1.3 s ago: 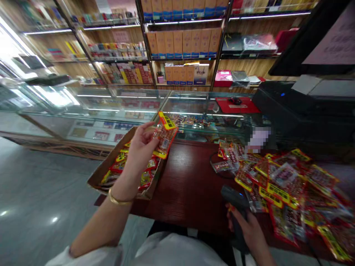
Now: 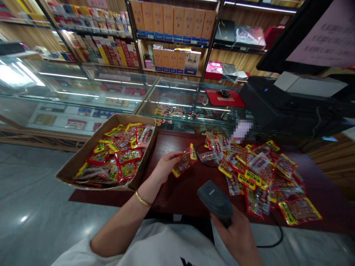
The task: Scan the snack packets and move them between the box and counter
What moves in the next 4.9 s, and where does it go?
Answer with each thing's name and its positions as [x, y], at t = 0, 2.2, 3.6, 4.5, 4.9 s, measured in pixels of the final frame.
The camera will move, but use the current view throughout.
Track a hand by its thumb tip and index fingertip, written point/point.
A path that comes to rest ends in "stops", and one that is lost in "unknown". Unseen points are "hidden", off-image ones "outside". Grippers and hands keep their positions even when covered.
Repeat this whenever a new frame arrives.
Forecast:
handheld barcode scanner: [216, 202] hidden [210, 199] [210, 204] [208, 195]
red and yellow snack packet: hidden [123, 138] [179, 163] [179, 162] [176, 159]
left hand: [182, 158]/[182, 154] [123, 139]/[130, 132] [173, 164]/[172, 161] [171, 163]/[172, 159] [170, 160]/[171, 156]

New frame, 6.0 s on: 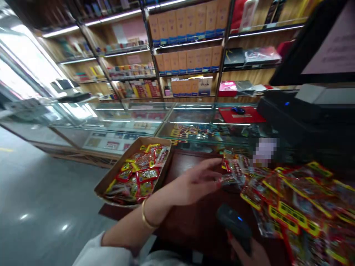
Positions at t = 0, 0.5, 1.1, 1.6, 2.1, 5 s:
handheld barcode scanner: [235, 224] [235, 224] [234, 225] [233, 247] [235, 250] [246, 228]
red and yellow snack packet: hidden hidden [173, 162] [198, 183] [196, 184] hidden
left hand: [221, 186]/[224, 164] [144, 165]/[144, 157] [166, 173]/[170, 162] [193, 185]/[196, 179] [193, 185]/[195, 180] [125, 162]/[126, 156]

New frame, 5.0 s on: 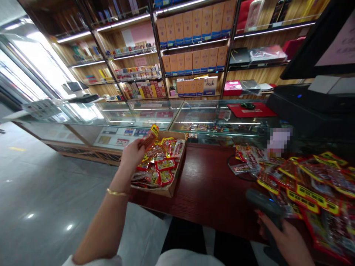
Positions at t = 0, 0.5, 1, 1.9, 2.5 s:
handheld barcode scanner: [266, 208] [268, 210] [265, 209] [250, 209] [260, 213]
red and yellow snack packet: [150, 137] [173, 181] [191, 184] [219, 160] [222, 162]
left hand: [147, 149]/[147, 144] [172, 171]/[187, 181] [197, 194]/[200, 187] [213, 167]/[209, 165] [213, 168]/[211, 165]
right hand: [260, 214]/[259, 219] [261, 213]/[260, 217] [259, 212]/[259, 220] [255, 222]/[247, 211] [260, 226]/[254, 217]

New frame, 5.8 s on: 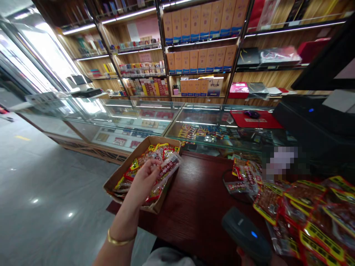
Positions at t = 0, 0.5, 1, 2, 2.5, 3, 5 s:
handheld barcode scanner: hidden [257, 241] [257, 235] [258, 225] hidden hidden [259, 231]
small clear snack packet: [168, 167] [203, 192] [200, 192] hidden hidden hidden hidden
red-edged snack packet: hidden [171, 156] [171, 156] [171, 156] [167, 155] [169, 148] hidden
left hand: [162, 168]/[163, 166] [200, 197]/[203, 191] [201, 194]/[202, 189] [228, 182]/[233, 176] [166, 163]/[171, 147] [170, 152]/[169, 144] [300, 179]/[300, 181]

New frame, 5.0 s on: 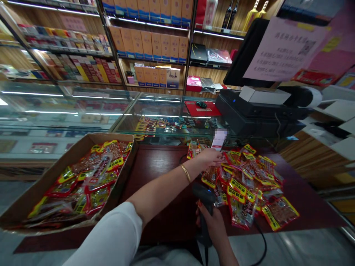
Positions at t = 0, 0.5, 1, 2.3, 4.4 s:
handheld barcode scanner: [204, 201] [204, 200] [204, 200] [203, 213] [207, 202]
small clear snack packet: hidden hidden [94, 164] [168, 191] hidden
red and yellow snack packet: hidden hidden [113, 157] [113, 157] [103, 147]
left hand: [226, 154]/[226, 155] [108, 157]/[113, 152] [91, 171]/[91, 162] [168, 196]/[175, 186] [99, 155]/[104, 151]

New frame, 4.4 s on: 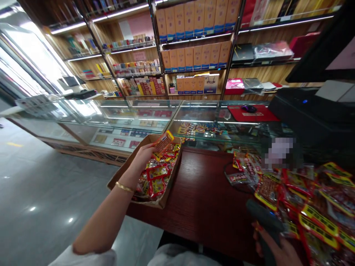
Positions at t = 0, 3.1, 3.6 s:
handheld barcode scanner: [266, 220] [259, 224] [257, 223]
right hand: [260, 226]/[255, 228] [253, 235]/[252, 237] [254, 232]/[252, 239]

